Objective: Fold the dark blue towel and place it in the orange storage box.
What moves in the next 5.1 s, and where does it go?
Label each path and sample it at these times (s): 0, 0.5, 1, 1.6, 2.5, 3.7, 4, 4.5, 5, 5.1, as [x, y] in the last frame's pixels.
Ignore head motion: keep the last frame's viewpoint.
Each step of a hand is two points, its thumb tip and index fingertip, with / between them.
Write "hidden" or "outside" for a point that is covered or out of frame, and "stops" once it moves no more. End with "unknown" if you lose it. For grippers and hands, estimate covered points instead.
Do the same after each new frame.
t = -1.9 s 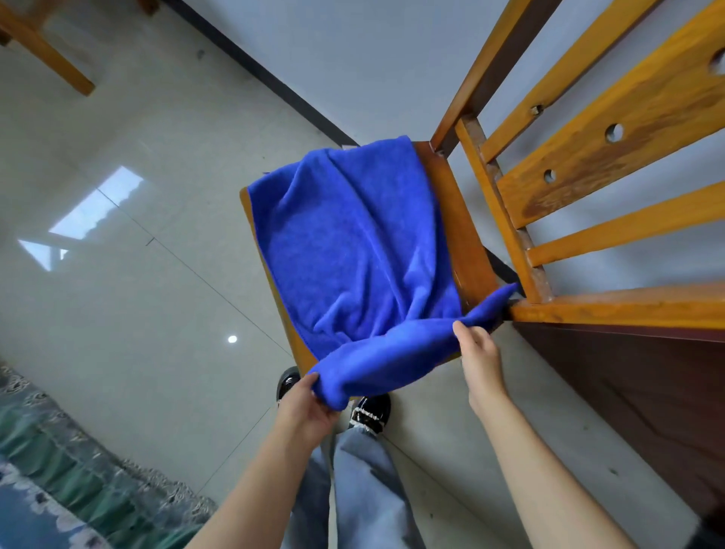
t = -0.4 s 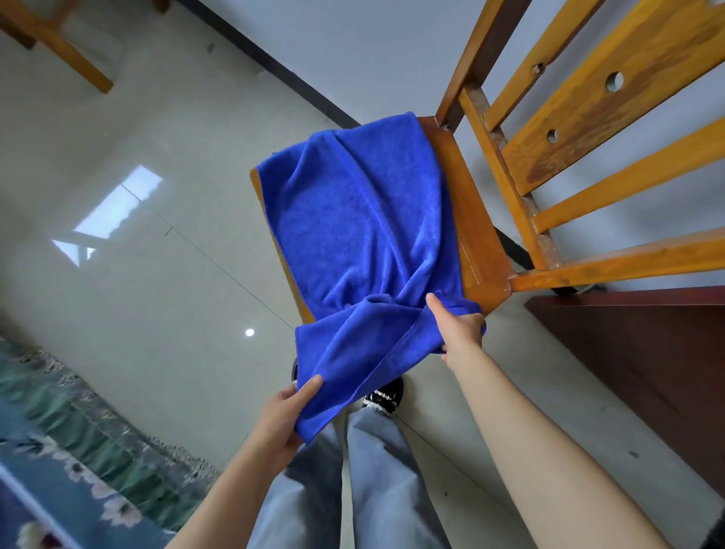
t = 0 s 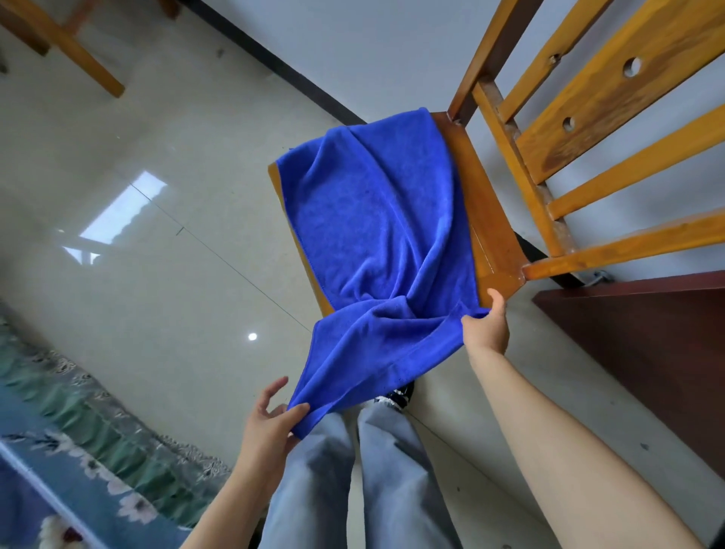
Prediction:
dark blue towel: [379, 263] [375, 269] [451, 350] [481, 375] [406, 300] [412, 298] [412, 282] [352, 25] [359, 173] [371, 216]
left hand: [307, 408]/[297, 380] [259, 413]/[287, 384] outside [399, 495]/[392, 493] [312, 288]/[320, 295] [327, 284]/[326, 282] [295, 293]/[304, 282] [122, 45]/outside [243, 254]/[235, 245] [271, 284]/[263, 276]
right hand: [469, 320]/[484, 295] [568, 358]/[556, 344] [674, 388]/[703, 414] [663, 354]/[671, 369] [516, 248]/[514, 263] [501, 239]/[503, 240] [530, 203]/[530, 192] outside [522, 155]/[511, 163] [516, 205]/[508, 212]

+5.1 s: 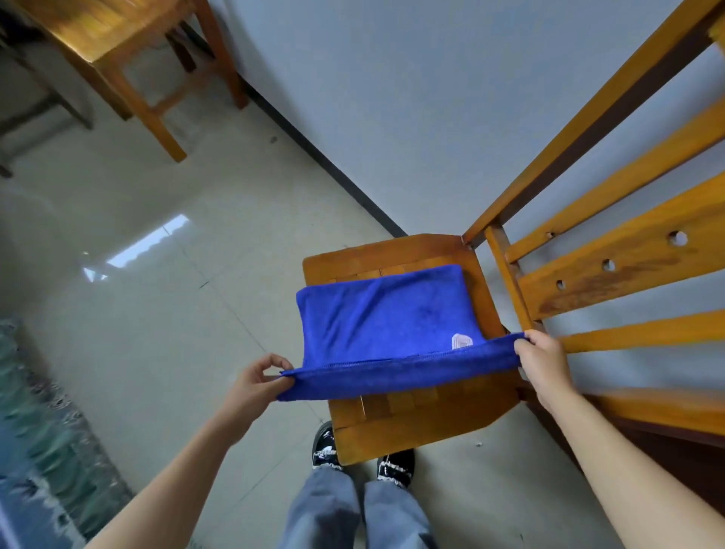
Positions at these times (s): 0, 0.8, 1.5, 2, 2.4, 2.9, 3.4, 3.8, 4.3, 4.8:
dark blue towel: [391, 334] [398, 362] [392, 351] [392, 351] [390, 352] [436, 358] [404, 355] [406, 358] [403, 364] [399, 356]
left hand: [295, 382]/[290, 375] [303, 378]/[306, 379] [342, 393]/[340, 361] [328, 410]/[330, 385] [343, 420]/[344, 389] [382, 404]/[386, 375] [362, 369]/[365, 373] [354, 359]/[371, 373] [385, 425]/[380, 385] [376, 425]/[388, 384]
right hand: [515, 343]/[507, 350] [502, 352]/[495, 348] [439, 370]/[438, 355] [465, 359]/[495, 342] [465, 363]/[474, 368] [505, 346]/[512, 326] [414, 370]/[420, 334] [386, 389]/[384, 374] [430, 450]/[425, 413] [443, 429]/[423, 388]

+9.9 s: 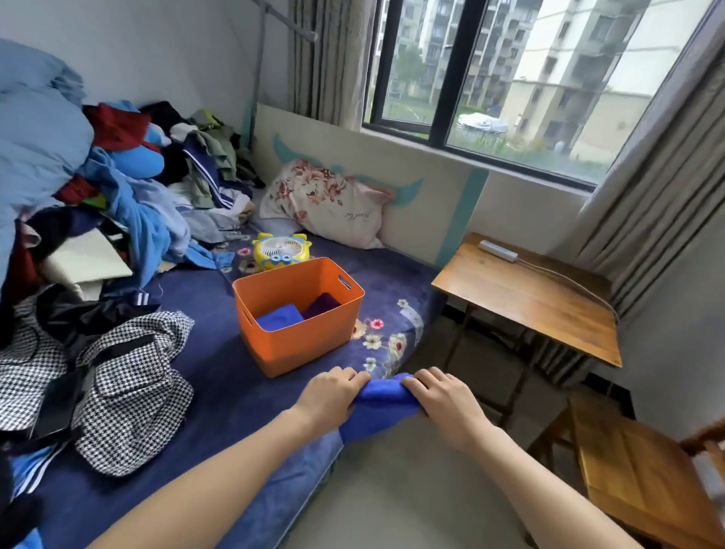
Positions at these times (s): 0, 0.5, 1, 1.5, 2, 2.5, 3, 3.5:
dark blue towel: [378, 405] [424, 365] [405, 330] [344, 267] [317, 265] [313, 270] [324, 309] [326, 310]
left hand: [339, 430]/[360, 392] [399, 354]/[408, 345] [395, 354]/[396, 325] [330, 277]/[334, 261] [303, 269]/[305, 261] [303, 281]/[304, 272] [322, 330]/[322, 320] [318, 332]/[318, 329]
right hand: [421, 429]/[406, 395] [456, 380]/[441, 347] [430, 335]/[415, 317] [363, 266]/[349, 253] [338, 266]/[327, 259] [330, 267]/[322, 265] [346, 311]/[333, 312] [346, 309]/[336, 312]

